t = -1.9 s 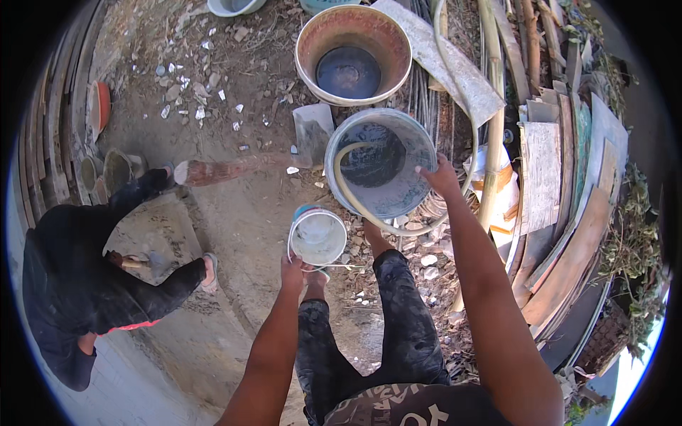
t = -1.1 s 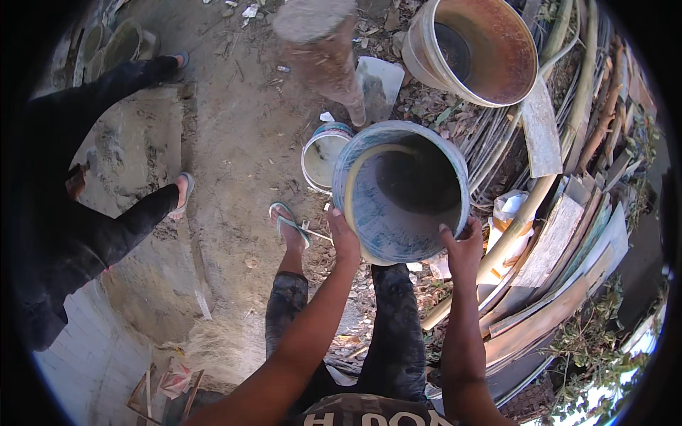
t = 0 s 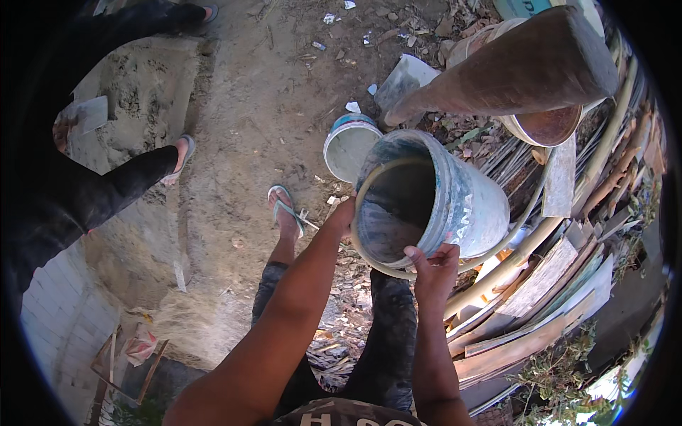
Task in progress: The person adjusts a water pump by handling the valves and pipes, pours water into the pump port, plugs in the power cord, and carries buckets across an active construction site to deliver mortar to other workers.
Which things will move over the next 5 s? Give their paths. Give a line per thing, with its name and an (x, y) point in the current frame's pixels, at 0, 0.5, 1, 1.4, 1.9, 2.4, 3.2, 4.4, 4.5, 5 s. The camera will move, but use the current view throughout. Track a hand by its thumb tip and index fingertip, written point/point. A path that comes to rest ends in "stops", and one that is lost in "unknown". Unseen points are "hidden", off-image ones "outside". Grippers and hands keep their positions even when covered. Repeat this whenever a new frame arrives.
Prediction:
large blue-grey bucket: (428, 202) (426, 202) (428, 207) (424, 206) (422, 206) (426, 207) (478, 180) (484, 187) stops
yellowish hose: (356, 218) (352, 223) (353, 226) (349, 224) (348, 225) (348, 224) (447, 210) (463, 216) stops
left hand: (354, 191)/(372, 201) (356, 189)/(371, 201) (361, 191)/(377, 203) (357, 189)/(372, 202) (361, 190)/(376, 203) (361, 192)/(376, 205) (412, 215)/(403, 208) (324, 125)/(318, 123) (343, 114)/(342, 118) (340, 164)/(339, 171)
right hand: (408, 248)/(435, 254) (397, 247)/(428, 255) (397, 248)/(425, 259) (389, 247)/(417, 257) (386, 249)/(409, 256) (391, 250)/(414, 257) (523, 203)/(520, 193) (382, 317)/(399, 306) (379, 316)/(395, 306) (349, 228)/(366, 198)

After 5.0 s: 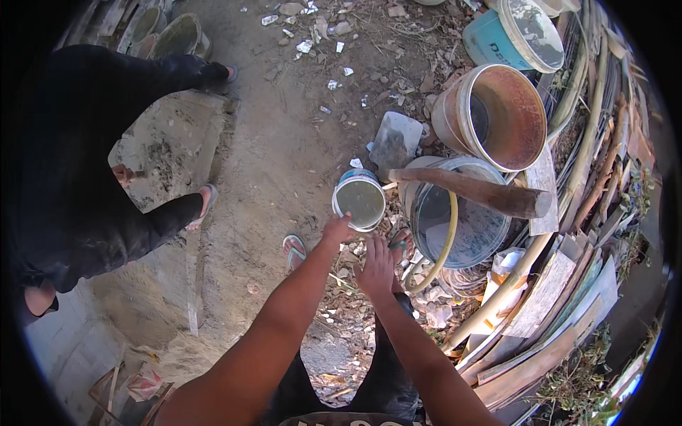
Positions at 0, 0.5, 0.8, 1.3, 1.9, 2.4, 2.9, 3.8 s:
small turquoise pail with white rim: (358, 201) (353, 184) (349, 74) outside outside hidden hidden hidden
left hand: (348, 211)/(347, 218) (259, 348)/(247, 326) (250, 297)/(253, 269) outside unknown
right hand: (358, 263)/(371, 236) (340, 182)/(362, 185) (357, 47)/(381, 87) outside unknown

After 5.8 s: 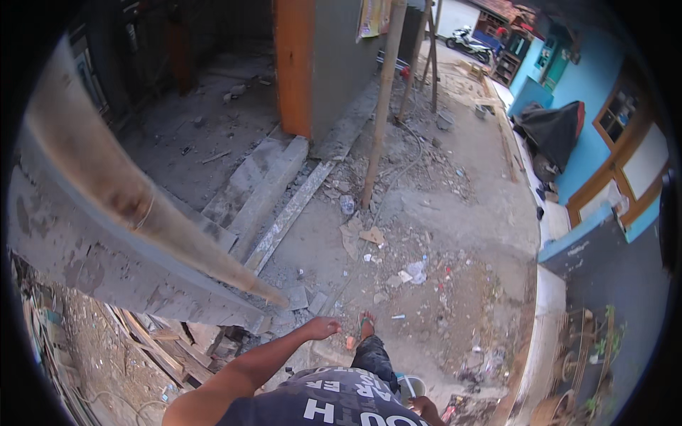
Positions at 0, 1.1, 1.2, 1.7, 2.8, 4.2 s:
small turquoise pail with white rim: (410, 389) (332, 168) (324, 164) hidden (117, 101) (78, 103)
left hand: (336, 331)/(332, 329) (199, 178)/(199, 182) (195, 172)/(195, 177) (130, 134)/(129, 138) (84, 140)/(85, 144) (69, 141)/(69, 143)
right hand: (402, 404)/(402, 398) (338, 178)/(340, 180) (330, 174)/(332, 176) (249, 141)/(256, 144) (117, 95)/(122, 96) (76, 102)/(79, 103)

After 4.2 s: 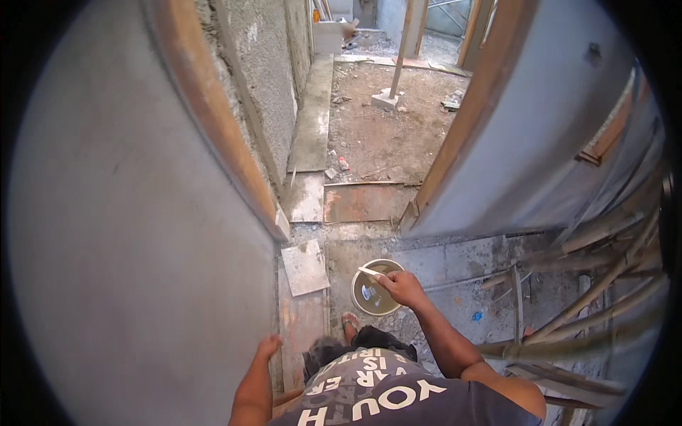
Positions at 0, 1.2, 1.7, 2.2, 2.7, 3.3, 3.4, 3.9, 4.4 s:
small turquoise pail with white rim: (378, 288) (424, 85) (470, 81) (509, 88) (527, 102) (516, 125) (514, 124) (505, 139) (502, 146)
left hand: (273, 338)/(273, 339) (429, 73)/(431, 69) (475, 69)/(474, 72) (515, 78)/(512, 80) (530, 92)/(528, 92) (523, 109)/(524, 110) (522, 109)/(523, 110) (515, 131)/(513, 132) (510, 137)/(510, 141)
right hand: (372, 277)/(381, 288) (429, 60)/(428, 74) (476, 61)/(478, 69) (511, 93)/(509, 100) (527, 113)/(523, 115) (510, 124)/(506, 126) (509, 123)/(506, 124) (505, 131)/(502, 131) (509, 144)/(505, 143)

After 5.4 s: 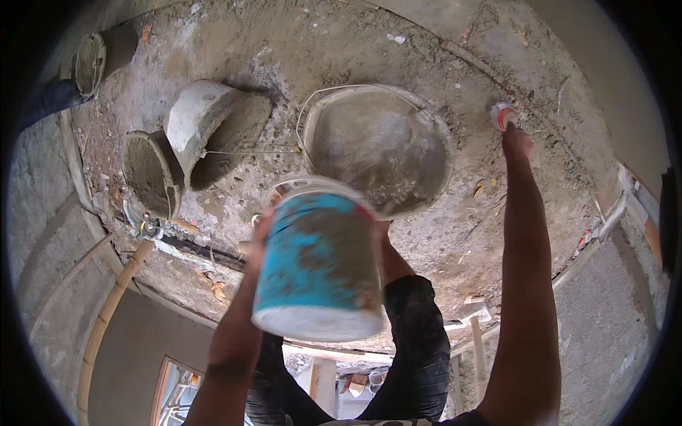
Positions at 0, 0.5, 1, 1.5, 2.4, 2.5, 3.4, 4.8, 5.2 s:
small turquoise pail with white rim: (320, 261) (204, 261) (215, 258) stops
clear plastic cup with red label: (504, 116) (357, 175) (357, 175) hidden hidden hidden hidden hidden hidden
grey bucket with wire handle: (376, 149) (376, 149) (376, 149) (376, 149) (376, 149) (376, 149) (376, 149) (360, 153) (339, 169)
left hand: (264, 214)/(286, 208) (219, 279)/(211, 277) (242, 336)/(249, 328) (267, 293)/(260, 279) (205, 309)/(194, 294) (208, 311)/(198, 295) (285, 296)/(279, 281) (337, 189)/(332, 189) (248, 207)/(260, 204)
right hand: (507, 127)/(506, 120) (341, 136)/(343, 92) (394, 219)/(407, 201) (371, 213)/(377, 201) (366, 185)/(368, 177) (367, 187)/(370, 177) (365, 227)/(372, 217) (354, 251)/(359, 250) (386, 242)/(398, 227)

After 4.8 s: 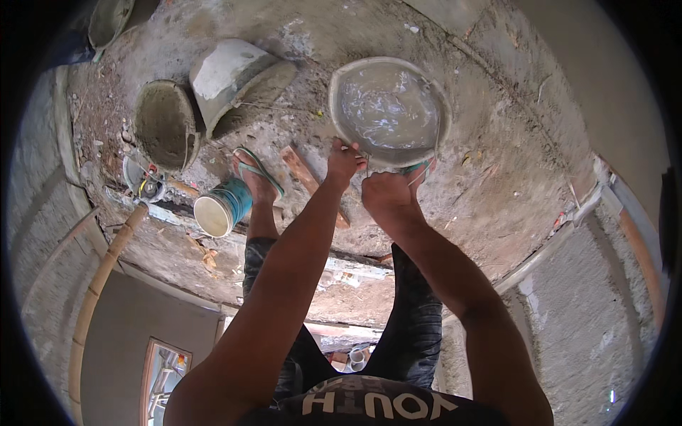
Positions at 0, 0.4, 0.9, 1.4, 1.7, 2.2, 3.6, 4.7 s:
grey bucket with wire handle: (389, 112) (380, 116) (359, 107) (282, 111) (164, 129) (122, 136) (90, 296) hidden
mortar-caked bucket: (166, 125) (166, 125) (162, 130) (94, 286) (89, 346) (100, 348) (383, 414) (592, 197)
mortar bucket with white patch: (239, 83) (239, 83) (239, 83) (163, 299) (126, 331) (135, 342) (508, 349) (502, 334)
left hand: (358, 144)/(353, 144) (273, 153)/(281, 153) (193, 127)/(207, 115) (141, 319)/(145, 297) (132, 363)/(131, 343) (136, 370)/(138, 352) (394, 345)/(396, 344) (618, 183)/(609, 156)
right hand: (375, 193)/(379, 194) (413, 178)/(423, 167) (388, 162)/(399, 154) (312, 175)/(340, 152) (195, 178)/(219, 150) (121, 159)/(139, 134) (498, 411)/(512, 406) (489, 347)/(482, 347)

